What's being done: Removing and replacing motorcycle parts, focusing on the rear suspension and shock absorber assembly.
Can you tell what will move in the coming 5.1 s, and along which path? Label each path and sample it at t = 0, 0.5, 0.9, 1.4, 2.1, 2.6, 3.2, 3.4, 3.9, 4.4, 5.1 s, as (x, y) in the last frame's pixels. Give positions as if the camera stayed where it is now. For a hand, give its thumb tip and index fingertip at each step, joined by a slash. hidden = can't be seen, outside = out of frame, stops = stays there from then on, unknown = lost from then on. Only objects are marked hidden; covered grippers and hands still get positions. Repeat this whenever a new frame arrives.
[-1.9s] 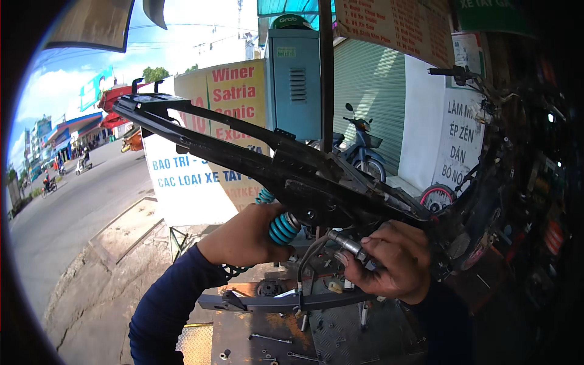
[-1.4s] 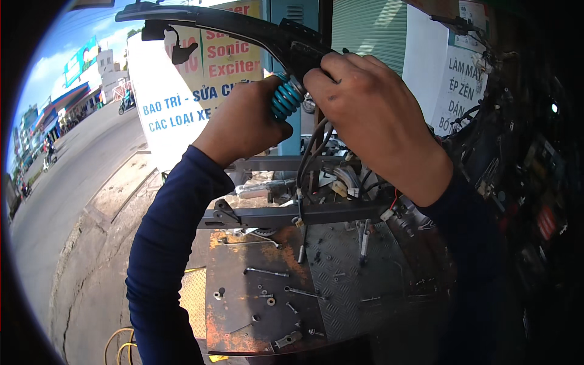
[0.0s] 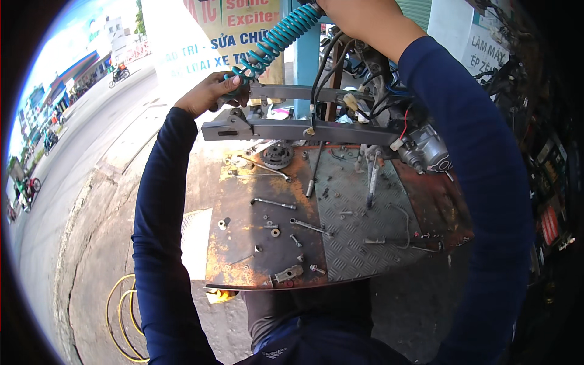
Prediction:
teal coil-spring shock absorber: (272, 46) (275, 54) (275, 55) (263, 60) (268, 58) (262, 61) (270, 62) (269, 63) (269, 68) (268, 67) (246, 109)
left hand: (241, 78)/(243, 92) (235, 72)/(252, 100) (233, 74)/(249, 101) (228, 61)/(251, 94) (227, 67)/(256, 77) (231, 117)/(233, 110) (228, 115)/(235, 108) (229, 116)/(234, 109) (237, 117)/(241, 114) (236, 117)/(244, 114) (245, 245)/(244, 240)
right hand: (322, 3)/(343, 5) outside outside (267, 73)/(298, 70) (248, 64)/(251, 65) (251, 63)/(252, 70) (254, 67)/(248, 75) (255, 65)/(247, 76) (259, 67)/(250, 79) (257, 64)/(247, 80) (262, 261)/(258, 252)

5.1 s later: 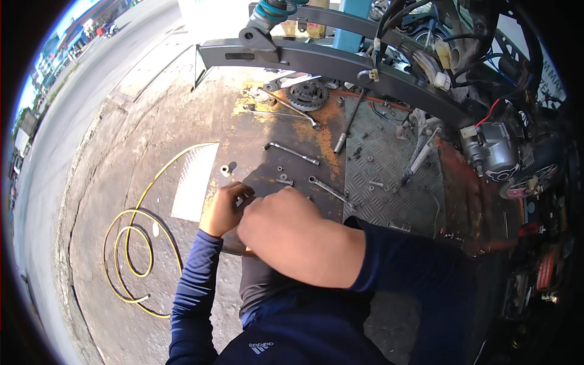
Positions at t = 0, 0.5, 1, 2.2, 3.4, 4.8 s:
shock mounting bolt with red washer: (329, 244) (329, 244) (329, 244) (319, 207) (241, 50) (249, 48)
left hand: (252, 198)/(251, 192) (291, 184)/(292, 179) (302, 199)/(311, 192) (313, 216)/(315, 202) (239, 64)/(233, 56) (253, 55)/(244, 46)
right hand: (266, 235)/(264, 222) (305, 272)/(303, 263) (315, 269)/(313, 260) (334, 210)/(331, 203) (273, 65)/(288, 33) (274, 35)/(287, 39)

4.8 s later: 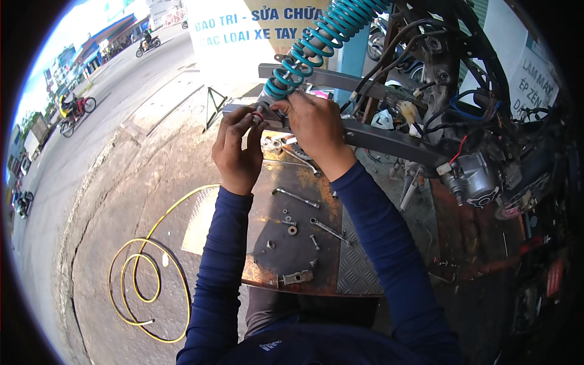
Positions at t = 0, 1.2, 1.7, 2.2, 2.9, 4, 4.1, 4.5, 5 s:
left hand: (261, 122)/(255, 116) (266, 132)/(261, 83) (259, 127)/(272, 87) (265, 123)/(275, 88) (258, 123)/(259, 105) (246, 109)/(249, 95) (244, 108)/(246, 94) (235, 98)/(231, 94) (269, 103)/(248, 119)
right hand: (278, 104)/(288, 106) (284, 99)/(292, 93) (299, 100)/(300, 97) (279, 103)/(293, 100) (262, 122)/(262, 119) (254, 112)/(256, 111) (264, 110)/(270, 105) (263, 115)/(266, 113) outside

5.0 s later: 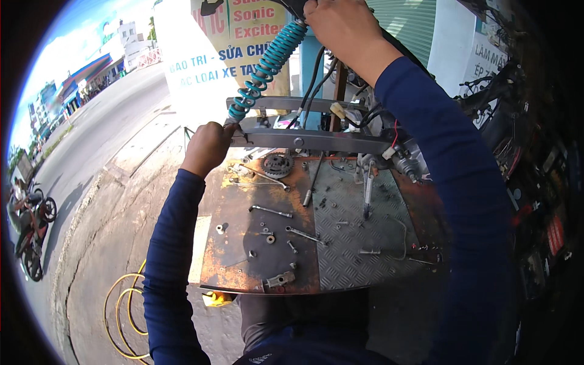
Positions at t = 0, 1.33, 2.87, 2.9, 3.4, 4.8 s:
long-handled socket wrench: hidden hidden hidden hidden (451, 287) (351, 228)
short steel socket extension: (370, 252) (370, 252) (377, 257) (377, 257) (364, 269) (364, 269)
left hand: (233, 128)/(218, 143) (249, 160)/(238, 160) (377, 270)/(377, 264) (375, 270)/(375, 264) (311, 162)/(312, 155) (295, 167)/(305, 174)

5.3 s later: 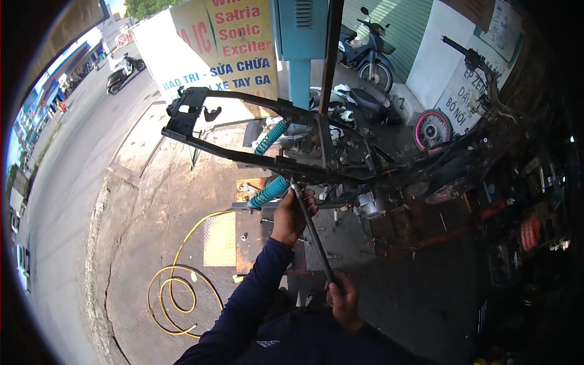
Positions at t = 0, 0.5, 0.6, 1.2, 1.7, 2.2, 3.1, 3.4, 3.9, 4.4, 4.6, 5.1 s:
long-handled socket wrench: (317, 239) (306, 248) (304, 248) (302, 257) (318, 308) (296, 339) (320, 282) (317, 266) (316, 256) (311, 260) stops
left hand: (289, 188)/(304, 183) (297, 189)/(307, 189) (298, 188)/(306, 189) (298, 189)/(306, 190) (271, 259)/(271, 257) (286, 263)/(288, 259) (315, 220)/(323, 225) (305, 202)/(313, 209) (305, 196)/(308, 203) (309, 203)/(311, 207) (308, 197)/(311, 204) (298, 189)/(308, 199)
right hand: (332, 285)/(330, 276) (306, 296)/(312, 288) (300, 299)/(310, 291) (314, 304)/(311, 299) (319, 335)/(318, 331) (296, 346)/(285, 344) (331, 344)/(331, 331) (334, 330)/(332, 317) (331, 316)/(333, 302) (321, 320)/(321, 310) (312, 319)/(316, 307) (313, 322)/(316, 320)

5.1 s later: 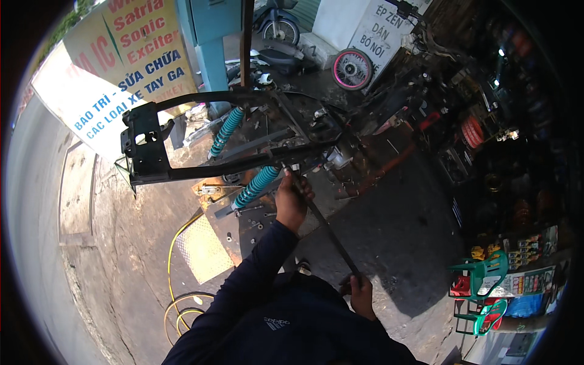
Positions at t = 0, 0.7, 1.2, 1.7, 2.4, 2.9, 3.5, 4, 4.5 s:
long-handled socket wrench: (327, 228) (315, 231) (321, 226) (343, 227) (364, 208) (364, 208) (344, 216) (329, 223) (320, 221)
left hand: (284, 171)/(298, 176) (275, 167)/(274, 154) (278, 171)/(278, 156) (293, 170)/(293, 161) (300, 170)/(310, 147) (272, 196)/(280, 185) (270, 352)/(270, 348) (249, 352)/(247, 348) (246, 344)/(247, 339)
right hand: (353, 278)/(353, 274) (337, 287)/(338, 280) (349, 267)/(343, 274) (361, 285)/(366, 283) (374, 287)/(376, 283) (381, 263)/(378, 268) (361, 266)/(361, 268) (357, 268)/(356, 270) (342, 263)/(350, 272)

